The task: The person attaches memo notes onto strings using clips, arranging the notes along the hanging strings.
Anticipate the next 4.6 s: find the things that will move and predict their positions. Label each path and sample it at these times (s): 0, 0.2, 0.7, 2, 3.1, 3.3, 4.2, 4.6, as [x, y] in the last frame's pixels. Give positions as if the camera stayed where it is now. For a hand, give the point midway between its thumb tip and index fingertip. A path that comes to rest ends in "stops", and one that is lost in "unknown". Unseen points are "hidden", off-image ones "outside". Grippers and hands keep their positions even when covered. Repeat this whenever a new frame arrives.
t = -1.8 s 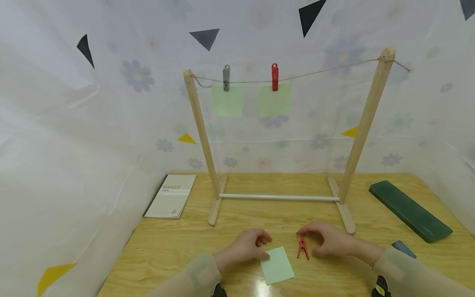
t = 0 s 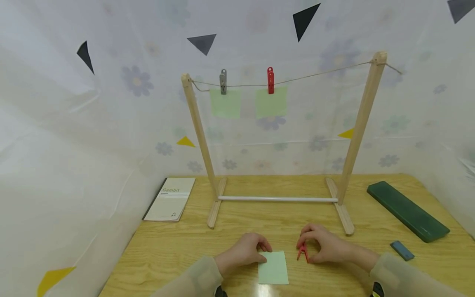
light green memo note: [273, 267] [273, 267] [274, 268] [292, 241] [311, 187] [312, 178] [314, 129] [317, 114]
red plastic clothespin: [303, 251] [303, 252] [304, 253] [324, 205] [335, 149] [338, 138] [346, 78] [342, 61]
left hand: [270, 258] [270, 258] [270, 258] [286, 230] [300, 179] [301, 170] [301, 126] [303, 111]
right hand: [305, 256] [305, 258] [304, 261] [323, 208] [337, 146] [340, 135] [353, 76] [347, 58]

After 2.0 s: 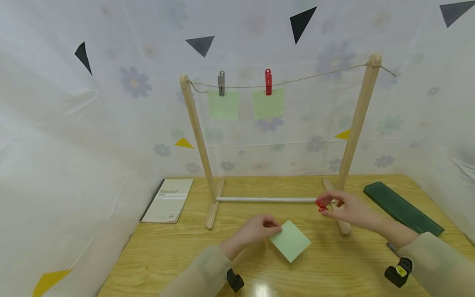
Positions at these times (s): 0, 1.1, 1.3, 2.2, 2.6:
light green memo note: [290, 241] [308, 187] [309, 178] [311, 130] [314, 115]
red plastic clothespin: [321, 205] [332, 150] [335, 139] [342, 80] [338, 64]
left hand: [284, 230] [298, 180] [298, 171] [298, 127] [301, 112]
right hand: [320, 208] [334, 147] [337, 135] [348, 78] [343, 60]

